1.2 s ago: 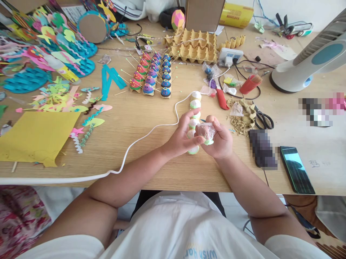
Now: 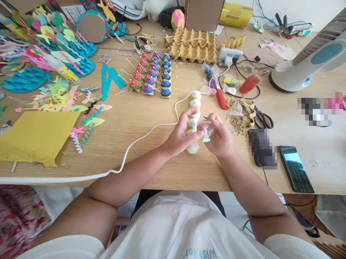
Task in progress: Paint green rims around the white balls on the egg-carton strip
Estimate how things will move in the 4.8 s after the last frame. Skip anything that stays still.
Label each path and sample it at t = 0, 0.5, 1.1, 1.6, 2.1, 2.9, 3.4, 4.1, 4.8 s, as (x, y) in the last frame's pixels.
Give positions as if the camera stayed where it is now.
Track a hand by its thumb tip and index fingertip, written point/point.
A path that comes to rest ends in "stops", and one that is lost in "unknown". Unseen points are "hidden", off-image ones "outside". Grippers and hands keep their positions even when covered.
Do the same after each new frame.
small clear plastic bag of green clay: (205, 130) (206, 129) (204, 127) (207, 121) (200, 113) (195, 113) (193, 116) (200, 117) (200, 119)
thin teal stick tool: (207, 119) (206, 118) hidden hidden (218, 120) (217, 124) (215, 129) (218, 125) (218, 126)
left hand: (203, 132)/(198, 108) (201, 131)/(199, 109) (198, 129)/(197, 109) (192, 119)/(193, 112) (186, 111)/(185, 111) (189, 113)/(187, 107) (185, 111)/(180, 106) (195, 116)/(190, 112) (202, 128)/(194, 110)
right hand: (212, 116)/(213, 126) (213, 112)/(213, 123) (213, 114)/(212, 123) (217, 109)/(211, 118) (219, 108)/(208, 116) (213, 115)/(202, 118) (209, 119)/(199, 120) (203, 120)/(209, 121) (204, 118)/(210, 122)

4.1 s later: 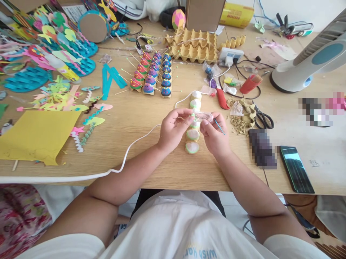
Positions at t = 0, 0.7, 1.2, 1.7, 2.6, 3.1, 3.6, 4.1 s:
small clear plastic bag of green clay: (201, 117) (200, 118) (201, 121) (199, 123) (200, 124) (199, 122) (194, 123) (199, 119)
left hand: (195, 116)/(191, 112) (202, 127)/(194, 110) (198, 122)/(195, 114) (197, 118)/(193, 115) (202, 134)/(198, 113) (204, 132)/(200, 114) (205, 131)/(195, 108) (197, 120)/(187, 104)
right hand: (203, 120)/(210, 121) (204, 118)/(210, 121) (203, 120)/(209, 122) (201, 120)/(207, 124) (209, 114)/(210, 120) (210, 115)/(209, 122) (204, 120)/(206, 126) (214, 110)/(213, 120)

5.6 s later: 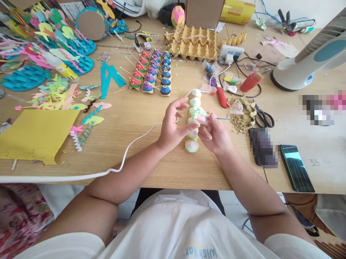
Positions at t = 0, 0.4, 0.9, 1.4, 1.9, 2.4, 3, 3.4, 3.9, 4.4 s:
small clear plastic bag of green clay: (199, 118) (198, 118) (197, 116) (196, 117) (197, 120) (195, 119) (196, 118) (198, 118) (201, 117) (211, 90)
thin teal stick tool: (222, 119) (221, 121) (215, 124) (217, 127) (218, 125) (217, 128) (218, 126) (220, 123) (221, 123) (232, 97)
left hand: (196, 130)/(186, 100) (191, 117)/(185, 100) (195, 117)/(189, 104) (198, 122)/(191, 108) (199, 133)/(190, 105) (198, 125)/(185, 101) (194, 125)/(185, 101) (192, 129)/(190, 102) (195, 120)/(191, 106) (198, 100)/(195, 90)
right hand: (211, 111)/(208, 120) (211, 113)/(210, 120) (206, 115)/(211, 121) (202, 117)/(211, 122) (206, 114)/(211, 121) (205, 117)/(211, 124) (208, 114)/(211, 122) (212, 111)/(213, 120) (213, 111)/(215, 120) (223, 83)/(224, 97)

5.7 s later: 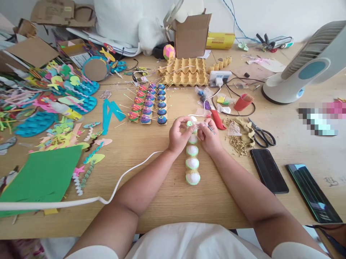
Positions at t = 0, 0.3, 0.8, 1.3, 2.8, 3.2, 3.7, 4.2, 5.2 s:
small clear plastic bag of green clay: (194, 125) (194, 124) (194, 125) (194, 125) (195, 125) (196, 124) (198, 125) (196, 122) (196, 118)
left hand: (195, 125)/(189, 119) (194, 125)/(190, 121) (194, 126)/(189, 121) (190, 122)/(192, 118) (191, 122)/(190, 121) (195, 125)/(190, 114) (193, 122)/(195, 120) (188, 121)/(192, 117) (193, 123)/(189, 116)
right hand: (201, 121)/(206, 126) (201, 121)/(206, 126) (202, 120)/(205, 125) (201, 121)/(203, 126) (204, 119)/(206, 125) (205, 118)/(207, 125) (205, 119)/(207, 124) (201, 121)/(208, 124) (209, 118)/(206, 117)

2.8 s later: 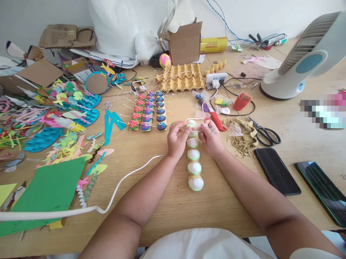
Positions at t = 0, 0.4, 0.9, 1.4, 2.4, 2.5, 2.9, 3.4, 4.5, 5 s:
small clear plastic bag of green clay: (194, 128) (195, 127) (197, 129) (195, 125) (194, 121) (196, 122) (196, 122) (195, 123) (198, 122) (201, 123)
left hand: (190, 126)/(188, 125) (194, 129)/(188, 118) (191, 126)/(194, 123) (186, 125)/(190, 121) (191, 126)/(187, 120) (194, 128)/(190, 121) (194, 127)/(189, 123) (191, 126)/(189, 121) (184, 121)/(184, 122) (183, 120)/(181, 119)
right hand: (202, 122)/(205, 127) (203, 121)/(206, 127) (203, 122)/(206, 127) (199, 124)/(207, 127) (207, 121)/(204, 119) (200, 122)/(202, 120) (197, 124)/(205, 123) (196, 126)/(194, 127) (207, 119)/(204, 123) (201, 121)/(204, 125)

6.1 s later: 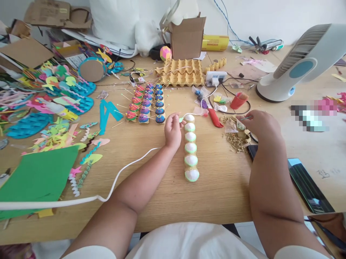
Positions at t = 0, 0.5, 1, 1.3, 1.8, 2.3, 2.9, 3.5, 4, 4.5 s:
thin teal stick tool: (237, 112) (250, 112) (197, 130) (208, 125) (210, 129) (208, 128) (207, 125) (212, 123) (212, 122) (207, 122)
small piece of light green clay: (181, 119) (181, 120) (189, 126) (192, 123) (190, 124) (188, 120) (195, 122) (201, 118) (202, 118) (196, 122)
left hand: (177, 113)/(180, 114) (178, 113)/(179, 113) (186, 117)/(187, 115) (188, 119)/(189, 117) (193, 120)/(192, 121) (187, 116)/(188, 120) (194, 122)/(191, 117) (184, 116)/(190, 116) (179, 108)/(180, 121) (199, 126)/(195, 118)
right hand: (236, 117)/(245, 122) (246, 109)/(247, 113) (184, 132)/(186, 128) (200, 118)/(199, 129) (204, 118)/(200, 132) (201, 119)/(198, 127) (198, 119)/(197, 123) (205, 115)/(202, 121) (205, 115)/(204, 119) (197, 123)/(200, 119)

